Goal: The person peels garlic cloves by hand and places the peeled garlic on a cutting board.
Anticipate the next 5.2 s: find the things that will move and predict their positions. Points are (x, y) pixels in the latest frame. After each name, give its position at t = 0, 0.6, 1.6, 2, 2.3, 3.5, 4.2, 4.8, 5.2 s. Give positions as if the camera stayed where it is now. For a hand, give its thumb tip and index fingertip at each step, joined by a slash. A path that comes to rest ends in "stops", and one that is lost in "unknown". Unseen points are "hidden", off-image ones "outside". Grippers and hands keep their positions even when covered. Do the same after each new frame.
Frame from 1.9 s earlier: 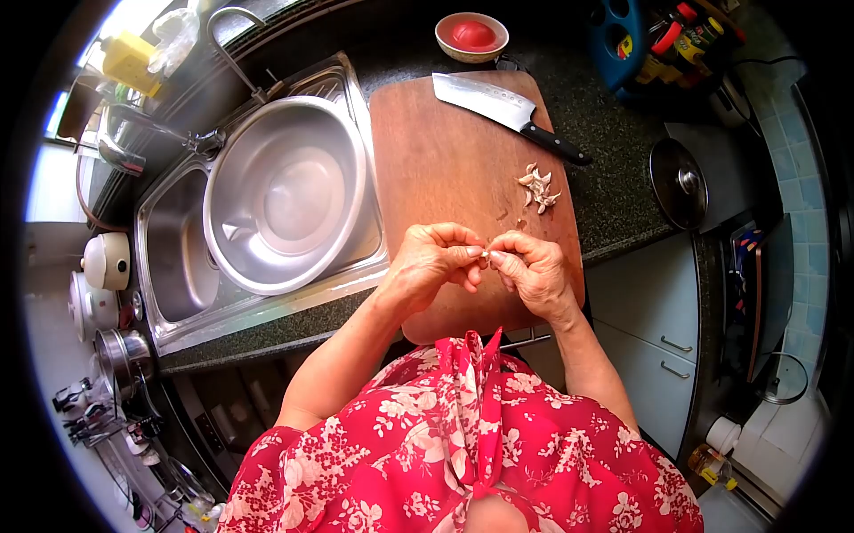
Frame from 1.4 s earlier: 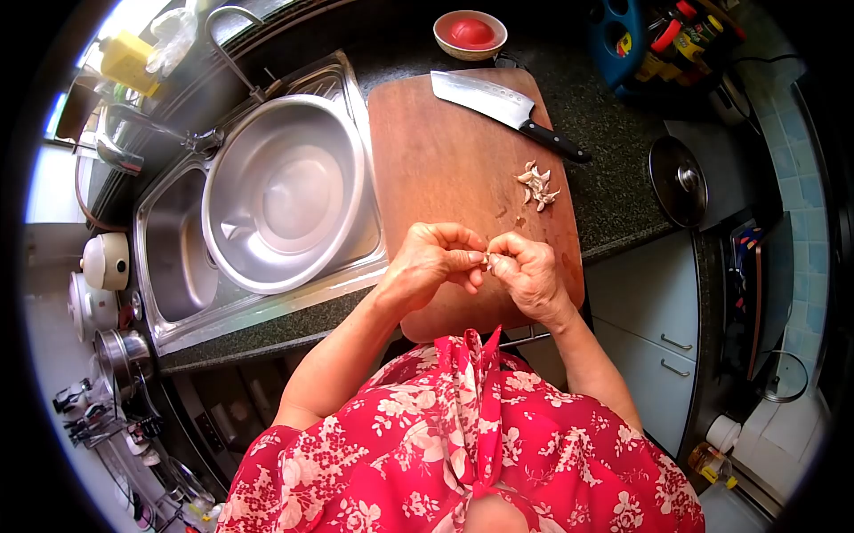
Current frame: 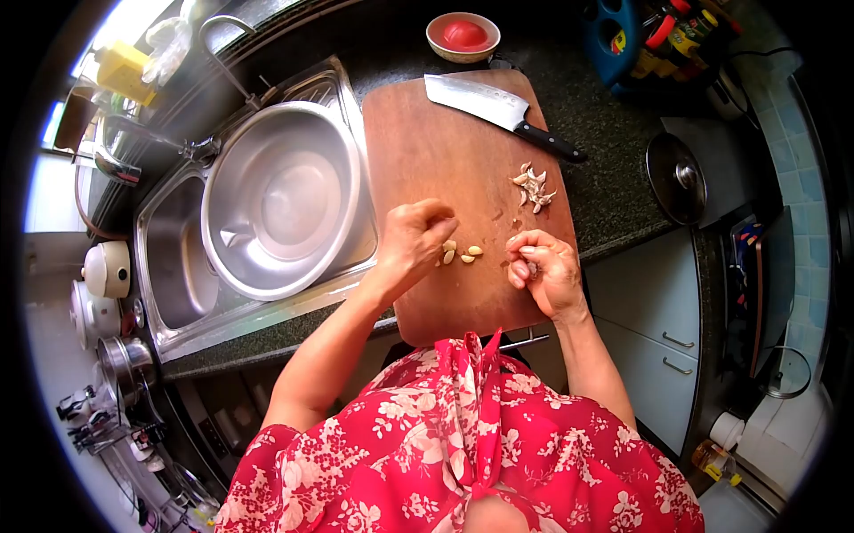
left hand: (452, 220)/(450, 220) (518, 178)/(516, 177) (507, 255)/(508, 248) (501, 284)/(506, 280) (502, 269)/(502, 271) (499, 243)/(505, 249) (504, 257)/(505, 246) (503, 262)/(504, 260) (500, 255)/(501, 256)
right hand: (524, 248)/(517, 246) (558, 241)/(561, 243) (517, 252)/(512, 256) (513, 273)/(510, 281) (514, 263)/(511, 272) (523, 245)/(519, 250) (515, 242)/(516, 253) (517, 253)/(507, 250) (518, 265)/(509, 265)

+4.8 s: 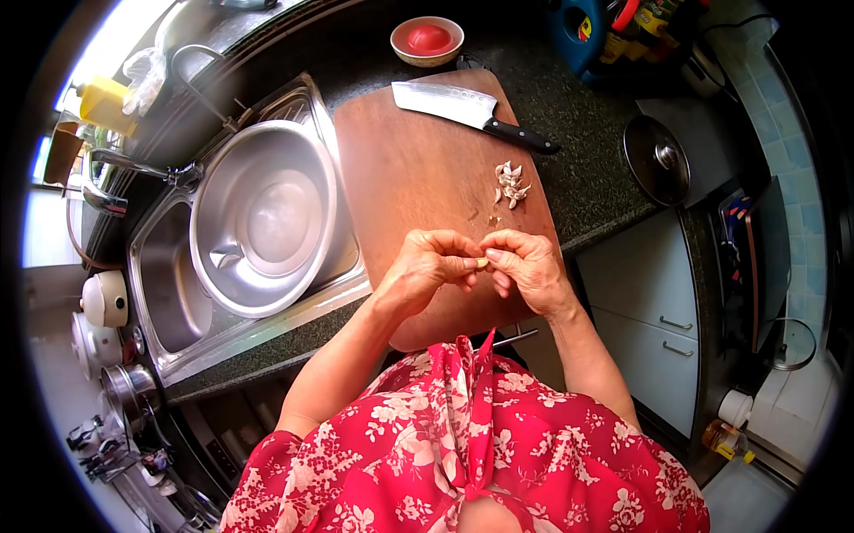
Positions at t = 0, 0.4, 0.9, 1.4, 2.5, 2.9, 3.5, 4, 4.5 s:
garlic clove: (482, 263) (482, 261) (482, 263) (478, 258) (479, 250) (478, 250) (452, 249) (430, 248) hidden
left hand: (478, 260)/(479, 258) (474, 254)/(476, 254) (471, 252)/(475, 252) (474, 244)/(478, 245) (475, 246)/(475, 241) (475, 254)/(479, 245) (423, 235)/(425, 232) (423, 230)/(426, 221) (456, 220)/(459, 219)
right hand: (492, 250)/(482, 247) (494, 262)/(486, 263) (493, 263)/(487, 266) (487, 260)/(482, 260) (492, 255)/(486, 256) (488, 246)/(483, 250) (538, 231)/(533, 225) (507, 199)/(511, 199) (500, 204)/(504, 205)

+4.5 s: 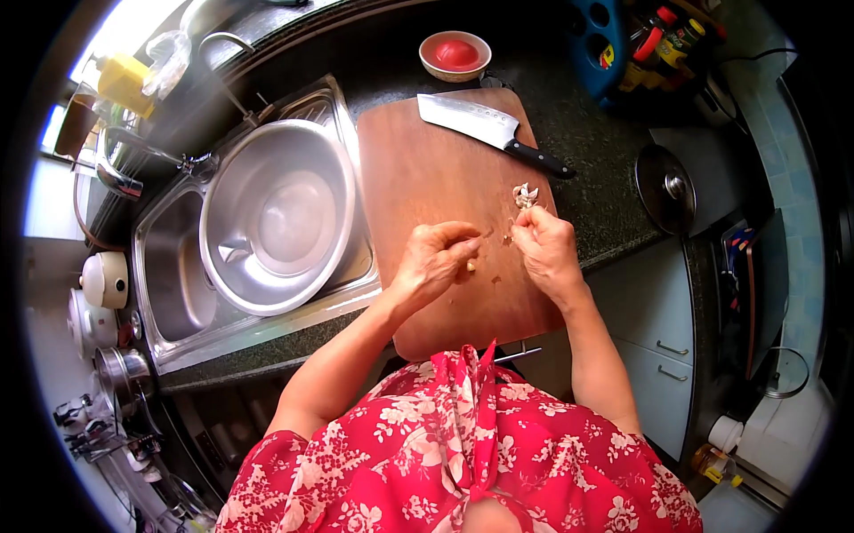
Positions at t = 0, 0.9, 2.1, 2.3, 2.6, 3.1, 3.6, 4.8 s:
garlic clove: hidden (485, 260) hidden hidden (372, 271) (389, 269) (408, 268) (465, 270)
left hand: (476, 237)/(478, 236) (483, 242)/(483, 263) (413, 256)/(414, 268) (389, 266)/(387, 280) (367, 267)/(374, 272) (376, 267)/(377, 265) (400, 258)/(402, 271) (462, 264)/(463, 276)
right hand: (518, 224)/(521, 226) (491, 263)/(488, 266) (423, 270)/(419, 271) (391, 271)/(388, 272) (378, 267)/(374, 268) (386, 263)/(380, 268) (417, 265)/(412, 270) (474, 264)/(470, 268)

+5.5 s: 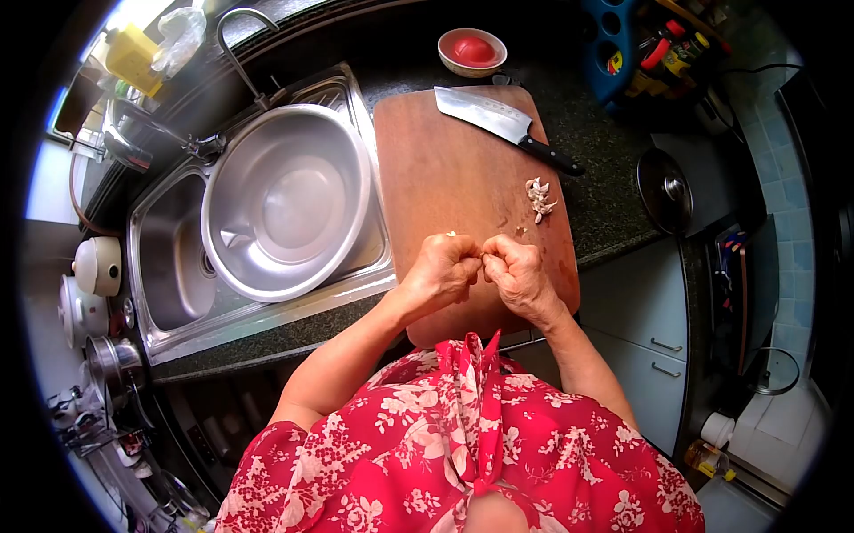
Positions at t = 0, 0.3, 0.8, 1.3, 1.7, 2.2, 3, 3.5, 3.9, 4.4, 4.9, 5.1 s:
left hand: (478, 260)/(478, 270) (480, 258)/(480, 267) (480, 252)/(481, 267) (479, 251)/(480, 260) (481, 247)/(483, 259) (488, 255)/(486, 264) (474, 260)/(472, 277) (447, 259)/(451, 277) (444, 262)/(452, 276) (459, 258)/(462, 272) (460, 253)/(466, 271) (465, 249)/(471, 267)
right hand: (487, 253)/(485, 259) (488, 256)/(483, 261) (492, 256)/(488, 264) (495, 253)/(492, 260) (495, 249)/(492, 256) (488, 249)/(483, 250) (484, 251)/(482, 255) (453, 256)/(449, 256) (451, 254)/(448, 253) (465, 254)/(457, 253) stops

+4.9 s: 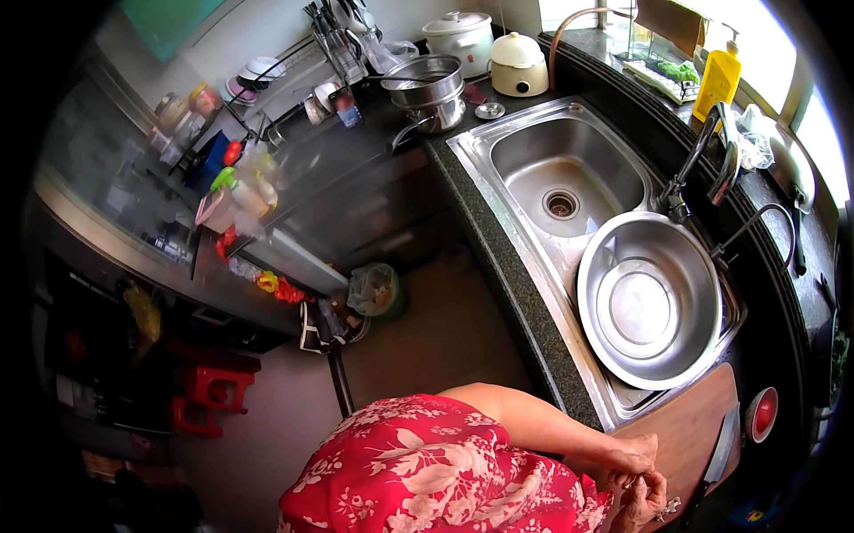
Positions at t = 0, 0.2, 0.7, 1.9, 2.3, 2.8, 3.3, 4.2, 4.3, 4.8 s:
left hand: (642, 473)/(630, 482) (640, 473)/(628, 482) (642, 471)/(628, 482) (648, 487)/(639, 490) (646, 472)/(642, 472) (649, 472)/(647, 468) (642, 488)/(641, 484) (661, 487)/(653, 492) stops
right hand: (642, 476)/(645, 470) (644, 477)/(647, 470) (644, 478)/(644, 471) (646, 496)/(646, 495) (653, 508)/(650, 504) (653, 525)/(654, 521) (654, 510)/(652, 516) (650, 501)/(648, 498) stops

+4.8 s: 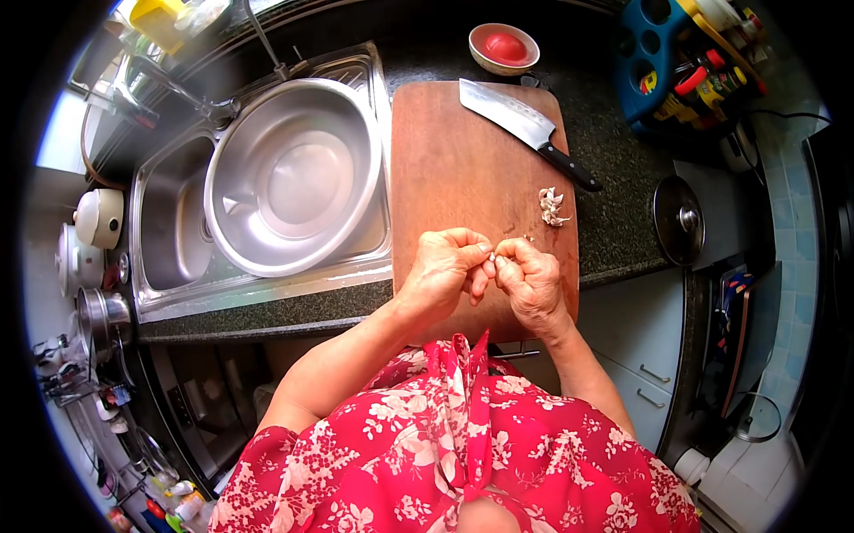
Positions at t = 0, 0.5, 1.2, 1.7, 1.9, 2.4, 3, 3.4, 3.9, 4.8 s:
left hand: (489, 241)/(490, 251) (489, 242)/(491, 247) (494, 247)/(492, 254) (495, 249)/(495, 250) (489, 250)/(490, 251) (490, 251)/(490, 254) (488, 256)/(489, 254) (495, 265)/(492, 260) (484, 273)/(479, 273) (438, 308)/(434, 306)
right hand: (500, 258)/(495, 258) (507, 258)/(499, 262) (502, 262)/(497, 264) (515, 258)/(510, 261) (502, 265)/(493, 262) (498, 268)/(493, 264) (506, 260)/(499, 267) (504, 260)/(497, 265) (492, 260)/(483, 263) (450, 282)/(441, 276)

